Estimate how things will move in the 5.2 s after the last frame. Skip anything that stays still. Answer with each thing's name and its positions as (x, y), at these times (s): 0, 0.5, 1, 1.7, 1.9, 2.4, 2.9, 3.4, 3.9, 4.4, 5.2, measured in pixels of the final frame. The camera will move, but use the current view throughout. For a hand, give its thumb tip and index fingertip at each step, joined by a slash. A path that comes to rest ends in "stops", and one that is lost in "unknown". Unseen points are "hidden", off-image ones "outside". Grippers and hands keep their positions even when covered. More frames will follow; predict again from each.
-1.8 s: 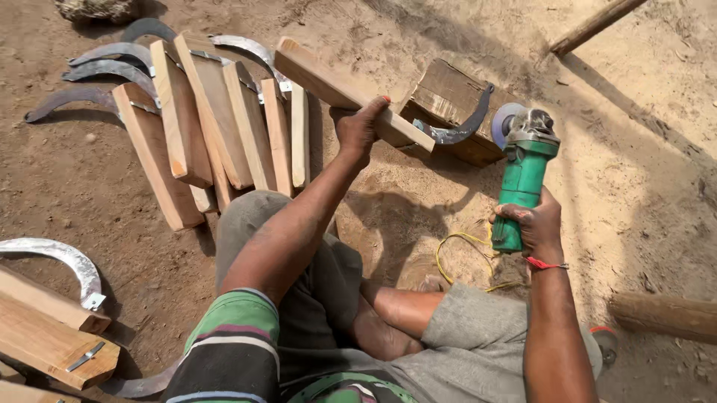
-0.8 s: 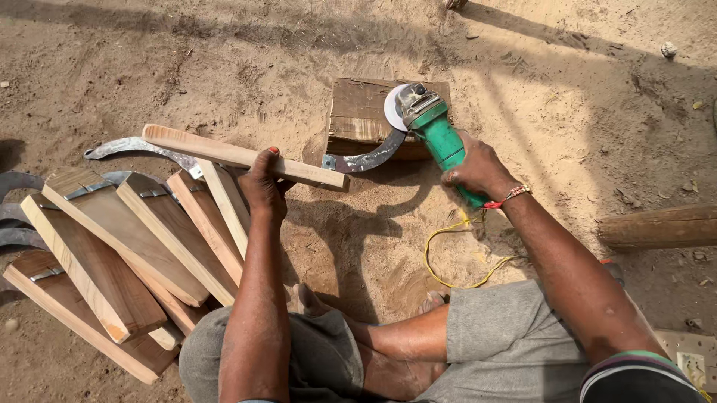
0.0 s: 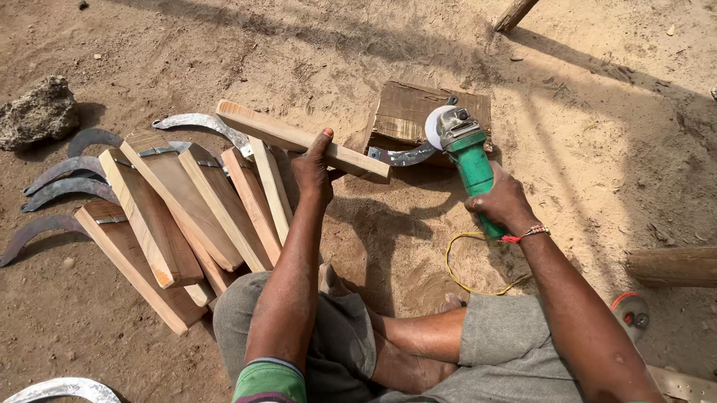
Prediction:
green angle grinder: (468, 159) (454, 179) (440, 193) (438, 186) (450, 183) (453, 185) (459, 164) (458, 131) (469, 144) (475, 157) (447, 187)
wooden board with curved blade: (305, 142) (306, 152) (306, 151) (306, 151) (310, 145) (317, 146) (284, 138) (287, 149) (289, 151) (284, 150) (280, 142)
left hand: (329, 127)/(324, 134) (319, 134)/(321, 132) (324, 136)/(325, 137) (339, 140)/(340, 143) (349, 144)/(341, 139) (363, 148)/(319, 133) (314, 133)/(317, 137) (316, 138)/(314, 143) (315, 140)/(315, 145) (316, 138)/(316, 145) (321, 140)/(321, 143)
right hand: (469, 203)/(480, 171) (452, 229)/(472, 199) (438, 241)/(463, 211) (434, 230)/(454, 206) (439, 225)/(456, 203) (437, 229)/(449, 207) (455, 211)/(469, 182) (458, 175)/(472, 145) (471, 190)/(485, 159) (470, 206)/(487, 177) (452, 230)/(466, 201)

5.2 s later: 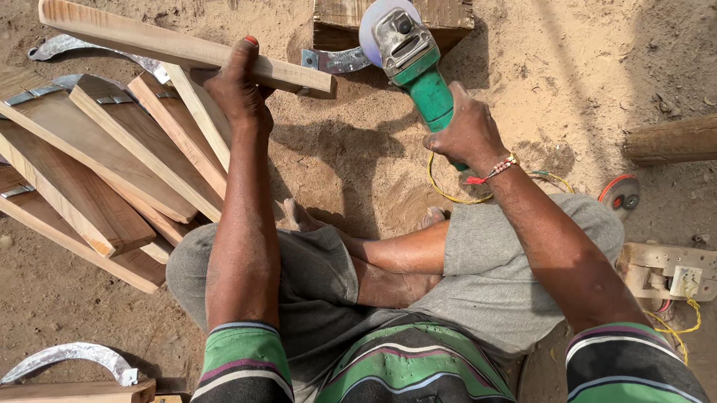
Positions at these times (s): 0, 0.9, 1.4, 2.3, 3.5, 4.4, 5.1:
green angle grinder: (422, 81) (425, 84) (432, 66) (415, 74) (437, 26) (427, 77) (425, 85)
wooden board with curved blade: (196, 52) (207, 40) (201, 22) (195, 57) (201, 59) (205, 61) (240, 36)
left hand: (249, 41)/(254, 45) (286, 49)/(247, 39) (265, 33)/(225, 20) (230, 43)/(229, 39) (237, 41)/(243, 48) (235, 41)/(244, 44) (302, 39)/(216, 19)
right hand: (432, 134)/(447, 96) (408, 140)/(421, 116) (430, 121)/(437, 94) (417, 128)/(433, 97) (451, 91)/(465, 48) (439, 127)/(453, 89) (418, 141)/(425, 115)

